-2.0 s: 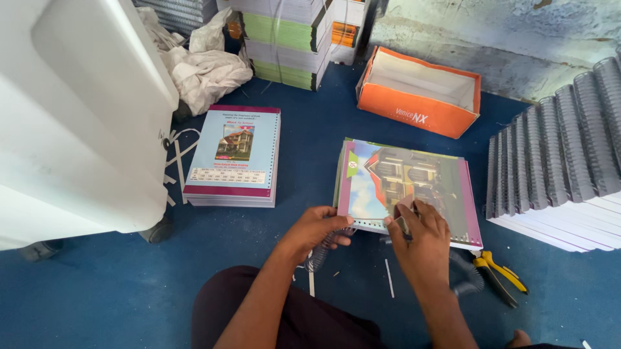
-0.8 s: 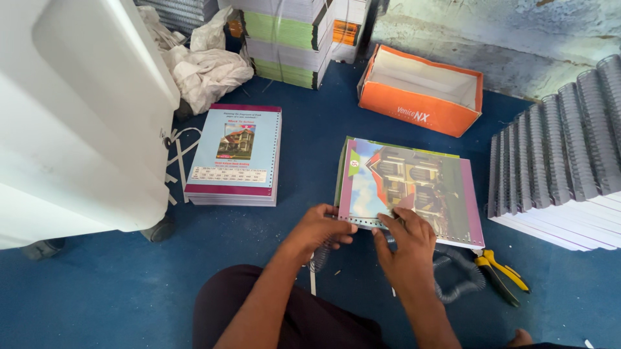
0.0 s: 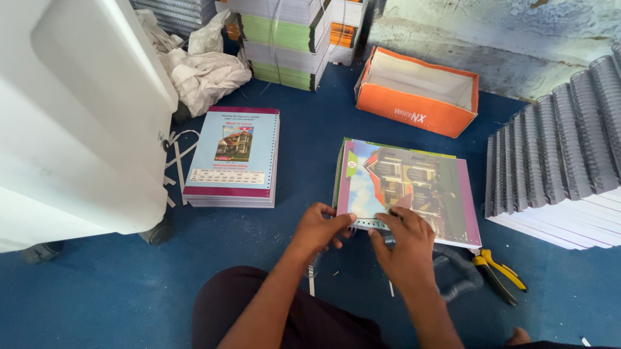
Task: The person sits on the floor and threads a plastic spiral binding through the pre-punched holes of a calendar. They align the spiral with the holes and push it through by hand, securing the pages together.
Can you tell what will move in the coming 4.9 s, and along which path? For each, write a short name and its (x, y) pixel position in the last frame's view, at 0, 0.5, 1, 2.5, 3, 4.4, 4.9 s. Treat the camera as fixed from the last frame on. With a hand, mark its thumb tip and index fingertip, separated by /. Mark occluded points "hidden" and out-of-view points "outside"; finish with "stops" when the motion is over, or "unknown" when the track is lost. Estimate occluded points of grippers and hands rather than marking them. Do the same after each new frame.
clear plastic spiral binding coil: (319, 252) (320, 247) (330, 234) (330, 230) (325, 234) stops
left hand: (353, 218)/(337, 217) (354, 218)/(343, 221) (344, 211)/(343, 220) (338, 213)/(326, 215) (340, 223)/(327, 209) (342, 217)/(330, 214) (339, 216)/(330, 210)
right hand: (372, 234)/(378, 216) (369, 226)/(368, 242) (360, 224)/(348, 229) (352, 228)/(355, 226) (358, 227)/(352, 228) (356, 224)/(355, 221) (350, 226)/(351, 220)

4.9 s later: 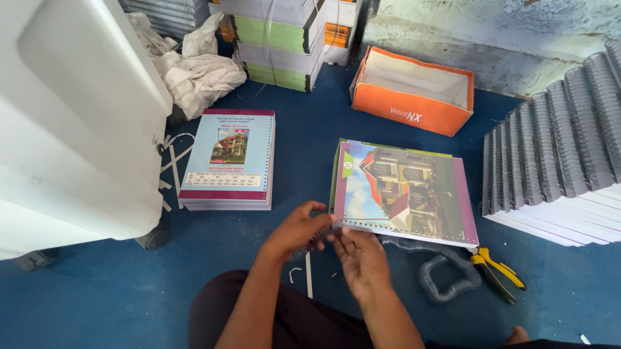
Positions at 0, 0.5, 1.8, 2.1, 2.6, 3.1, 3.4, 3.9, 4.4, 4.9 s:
clear plastic spiral binding coil: (321, 234) (329, 231) (326, 231) (329, 232) (328, 231) (326, 228) (332, 229) (333, 226) (343, 230) (342, 228)
left hand: (334, 216)/(326, 210) (336, 228)/(321, 204) (339, 217)/(330, 209) (337, 232)/(325, 202) (342, 233)/(323, 203) (336, 212)/(324, 208) (337, 231)/(321, 200) (341, 236)/(325, 197) (340, 230)/(319, 201) (339, 230)/(319, 202)
right hand: (346, 226)/(348, 220) (355, 219)/(349, 231) (364, 225)/(352, 230) (366, 220)/(353, 239) (355, 222)/(354, 225) (352, 224)/(348, 225) (356, 219)/(346, 234) (351, 221)/(350, 228) (364, 233)/(365, 234) (360, 233)/(360, 233)

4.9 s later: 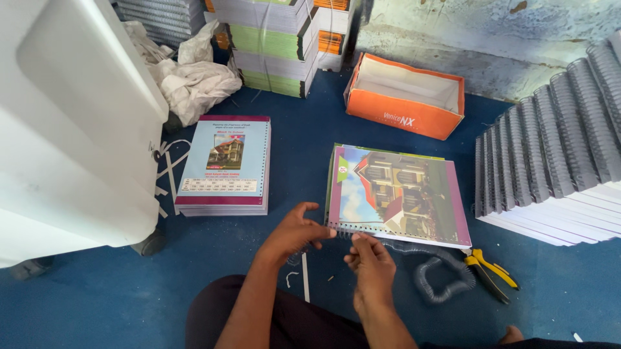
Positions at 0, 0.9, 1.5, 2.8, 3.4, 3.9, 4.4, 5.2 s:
left hand: (334, 234)/(315, 207) (335, 238)/(318, 205) (330, 223)/(321, 215) (334, 237)/(320, 207) (331, 222)/(320, 216) (335, 239)/(323, 209) stops
right hand: (355, 237)/(355, 237) (361, 226)/(351, 239) (359, 224)/(346, 231) (351, 222)/(339, 232) (363, 242)/(365, 242) (369, 233)/(370, 239) (371, 227)/(356, 238) (357, 224)/(349, 236)

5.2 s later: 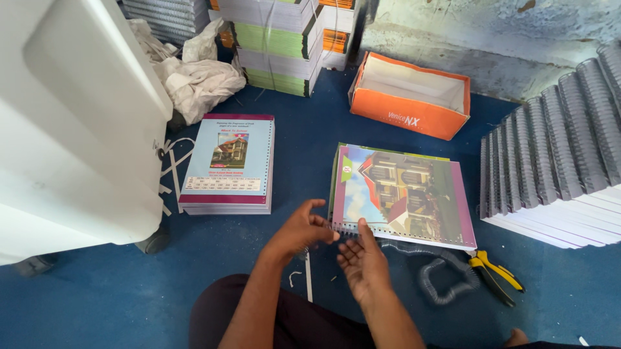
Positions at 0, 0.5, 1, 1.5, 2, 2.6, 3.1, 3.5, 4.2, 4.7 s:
left hand: (338, 234)/(321, 203) (339, 235)/(322, 205) (339, 226)/(317, 206) (339, 224)/(321, 206) (341, 231)/(321, 206) (342, 234)/(323, 202) (336, 219)/(323, 212) (337, 223)/(322, 209) (336, 221)/(324, 209) (337, 231)/(319, 204)
right hand: (361, 223)/(352, 235) (358, 223)/(351, 233) (354, 226)/(350, 230) (372, 234)/(375, 240) (376, 233)/(377, 237) (381, 228)/(367, 238) (381, 228)/(367, 231) (370, 226)/(363, 224) (361, 226)/(356, 225) (360, 220)/(352, 234)

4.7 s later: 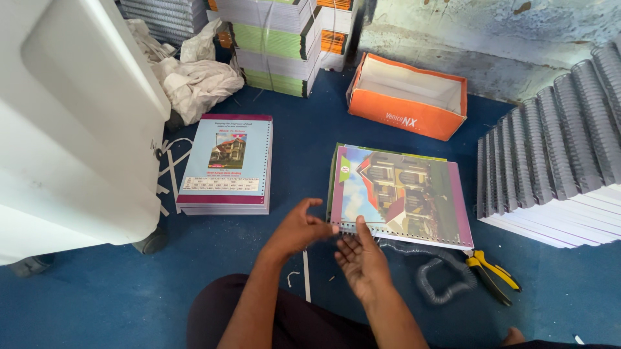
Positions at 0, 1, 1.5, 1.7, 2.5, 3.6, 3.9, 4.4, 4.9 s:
left hand: (336, 231)/(318, 204) (338, 223)/(321, 206) (339, 221)/(320, 205) (338, 237)/(322, 203) (333, 211)/(319, 203) (347, 227)/(344, 231) (348, 221)/(346, 227) (351, 223)/(346, 232) (343, 230)/(344, 226)
right hand: (359, 220)/(350, 234) (373, 241)/(375, 240) (380, 236)/(380, 238) (383, 230)/(379, 236) (387, 223)/(367, 243) (383, 240)/(377, 242) (386, 238)/(375, 240) (378, 235)/(374, 230) (376, 227)/(368, 238)

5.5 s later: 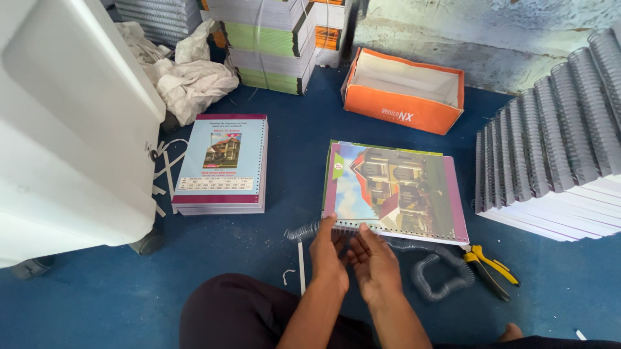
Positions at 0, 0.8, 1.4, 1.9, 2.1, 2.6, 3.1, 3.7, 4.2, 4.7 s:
left hand: (331, 218)/(339, 221) (334, 217)/(332, 226) (351, 221)/(342, 229) (341, 224)/(338, 228) (342, 218)/(339, 233) (340, 226)/(336, 225) (334, 216)/(338, 222) (336, 216)/(337, 228) stops
right hand: (365, 228)/(366, 230) (374, 239)/(378, 237) (382, 233)/(374, 236) (386, 225)/(368, 237) (382, 228)/(373, 230) (381, 225)/(370, 232) (370, 228)/(373, 227) (370, 228)/(365, 232) (381, 238)/(383, 237) (385, 237)/(384, 236)

